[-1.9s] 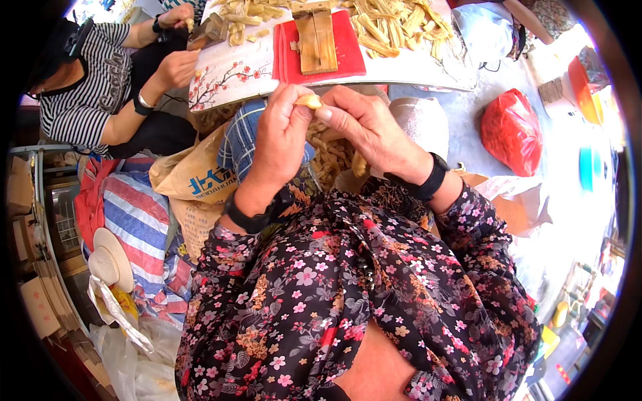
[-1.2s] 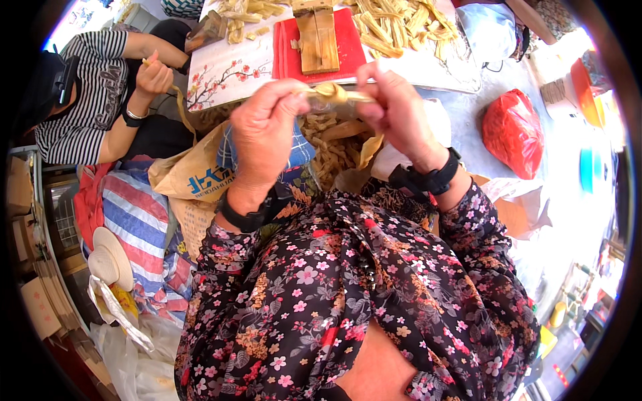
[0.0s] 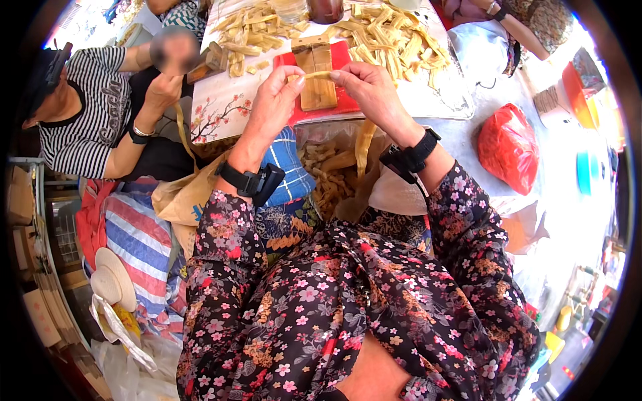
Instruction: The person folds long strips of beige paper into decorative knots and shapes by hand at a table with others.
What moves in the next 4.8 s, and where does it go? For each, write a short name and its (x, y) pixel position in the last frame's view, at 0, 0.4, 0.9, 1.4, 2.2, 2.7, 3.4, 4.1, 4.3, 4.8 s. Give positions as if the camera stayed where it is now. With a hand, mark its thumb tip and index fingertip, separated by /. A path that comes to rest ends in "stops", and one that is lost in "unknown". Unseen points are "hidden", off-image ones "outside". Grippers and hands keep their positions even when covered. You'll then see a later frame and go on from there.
beige paper strip: (323, 75) (342, 81) (301, 159) (324, 166) (336, 142) (324, 139) (320, 83) (335, 92) (330, 123) (329, 143)
beige paper knot: hidden hidden hidden hidden hidden hidden hidden (292, 106) (298, 116) (300, 130)
left hand: (302, 80)/(306, 79) (301, 96)/(298, 90) (301, 132)/(317, 138) (303, 135)/(308, 126) (309, 137)/(309, 133) (317, 157)/(318, 143) (302, 92)/(306, 82) (287, 104)/(305, 100) (292, 116)/(301, 104) (307, 140)/(319, 141)
right hand: (334, 74)/(342, 86) (342, 80)/(349, 86) (312, 172)/(313, 168) (322, 140)/(317, 165) (357, 110)/(345, 131) (326, 138)/(331, 143) (335, 82)/(341, 87) (334, 101)/(334, 101) (319, 129)/(315, 133) (321, 151)/(316, 167)

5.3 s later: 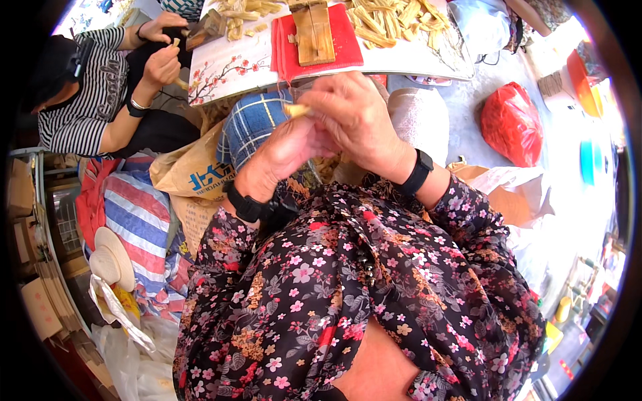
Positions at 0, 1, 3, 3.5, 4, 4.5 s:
beige paper strip: (298, 110) (310, 97) (313, 29) (297, 70) (312, 110) (294, 130)
left hand: (314, 114)/(334, 119) (308, 102)/(317, 100) (297, 33)/(299, 35) (317, 96)/(329, 98) (323, 113)/(332, 119) (286, 99)/(288, 92)
right hand: (320, 108)/(311, 97) (318, 107)/(325, 107) (328, 24)/(339, 36) (316, 84)/(314, 74) (307, 101)/(316, 93) (334, 125)/(326, 113)

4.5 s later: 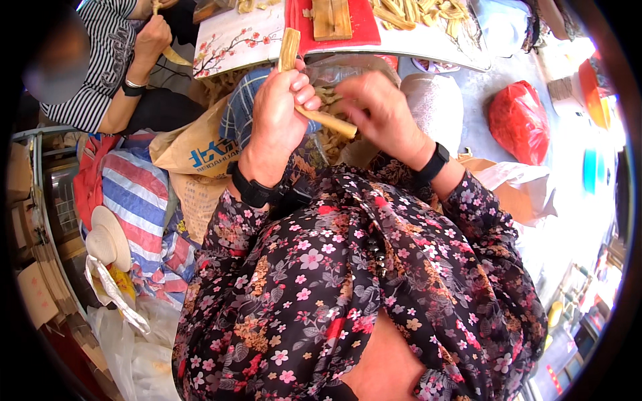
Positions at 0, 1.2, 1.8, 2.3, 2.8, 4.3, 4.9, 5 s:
beige paper strip: (306, 105) (323, 68) (334, 70) (332, 48) (330, 32) (321, 82) hidden hidden
clear plastic bag of strips: (336, 130) (336, 130) (336, 130) (336, 130) (336, 130) (336, 130) (340, 110) (338, 105)
left hand: (300, 74)/(302, 67) (317, 73)/(326, 65) (313, 70)/(314, 64) (328, 97)/(341, 72) (320, 37)/(326, 33) (315, 72)/(333, 85) (311, 76)/(321, 74) (314, 79)/(321, 78)
right hand: (349, 103)/(342, 89) (335, 80)/(334, 69) (360, 72)/(355, 80) (343, 93)/(344, 104) (347, 28)/(346, 41) (326, 100)/(327, 120) (344, 112)/(351, 103) (347, 107)/(357, 97)

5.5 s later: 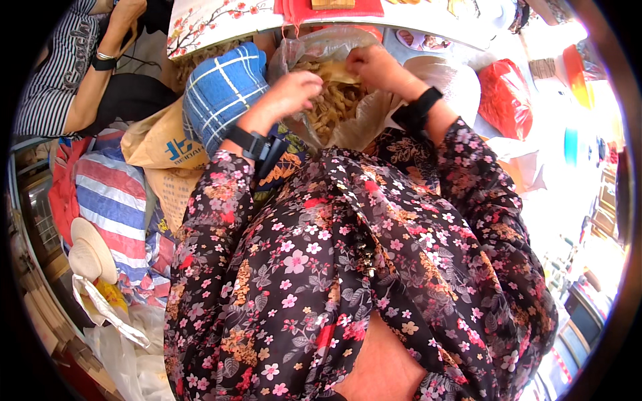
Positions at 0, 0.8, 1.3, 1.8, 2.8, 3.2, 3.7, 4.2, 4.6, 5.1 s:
long beige paper strip: (339, 73) (377, 166) (316, 150) (359, 132) (280, 88) hidden hidden hidden hidden hidden
long beige paper strip: hidden hidden hidden hidden hidden hidden hidden (310, 72) (338, 48) (333, 36)
left hand: (319, 88)/(319, 83) (324, 82)/(343, 93) (242, 72)/(263, 76) (320, 101)/(351, 126) (267, 66)/(286, 78) (284, 54)/(284, 56) (292, 57)/(288, 53) (316, 123)/(323, 118) (321, 93)/(321, 75) (336, 100)/(340, 87)
right hand: (350, 67)/(350, 68) (468, 303)/(467, 268) (381, 80)/(395, 83) (312, 38)/(299, 45) (324, 92)/(319, 86) (333, 64)/(335, 56) (324, 36)/(325, 28) (328, 65)/(316, 78) (344, 44)/(325, 53) (344, 52)/(331, 54)

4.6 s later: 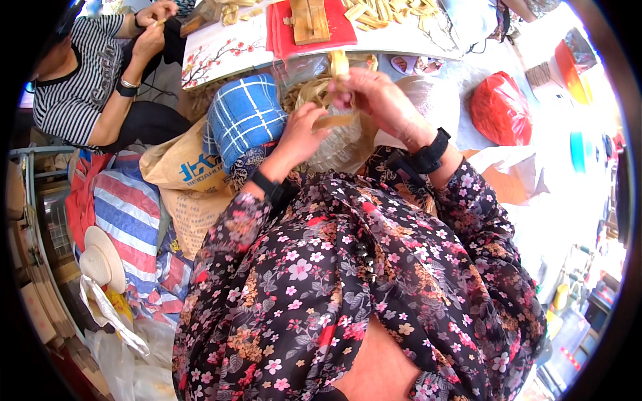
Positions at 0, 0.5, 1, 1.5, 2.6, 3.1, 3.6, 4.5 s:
long beige paper strip: (341, 85) (335, 74) (327, 80) (311, 88) (318, 78) (336, 64) (337, 129) (319, 23)
left hand: (330, 128)/(329, 112) (342, 133)/(347, 122) (319, 86)/(318, 86) (313, 77)/(330, 77) (307, 62)/(313, 56) (289, 60)/(291, 55) (323, 125)/(318, 112) (298, 27)/(298, 30)
right hand: (344, 80)/(329, 89) (344, 87)/(334, 90) (329, 79)/(326, 76) (315, 95)/(311, 95) (335, 79)/(316, 74) (358, 56)/(349, 68) (335, 114)/(339, 116) (327, 18)/(335, 31)

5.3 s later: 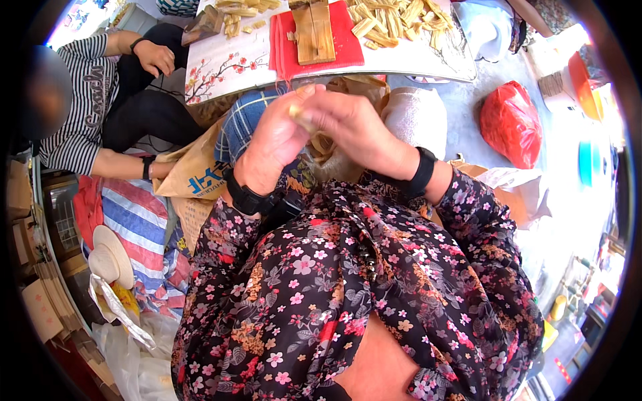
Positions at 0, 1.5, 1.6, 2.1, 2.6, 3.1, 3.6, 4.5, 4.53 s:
long beige paper strip: (300, 116) (343, 81) (343, 79) (323, 108) (320, 43) (336, 41) (300, 114) (323, 104) (320, 104)
left hand: (307, 87)/(322, 90) (290, 81)/(297, 73) (292, 82)/(292, 69) (303, 101)/(309, 90) (296, 47)/(304, 45) (295, 46)/(288, 45) (304, 86)/(325, 93) (312, 100)/(318, 93) (311, 96)/(316, 89)
right hand: (309, 107)/(303, 105) (373, 58)/(362, 79) (373, 61)/(364, 78) (324, 111)/(333, 113) (335, 40)/(342, 52) (338, 33)/(348, 41) (312, 122)/(304, 115) (335, 96)/(328, 101) (335, 99)/(326, 104)

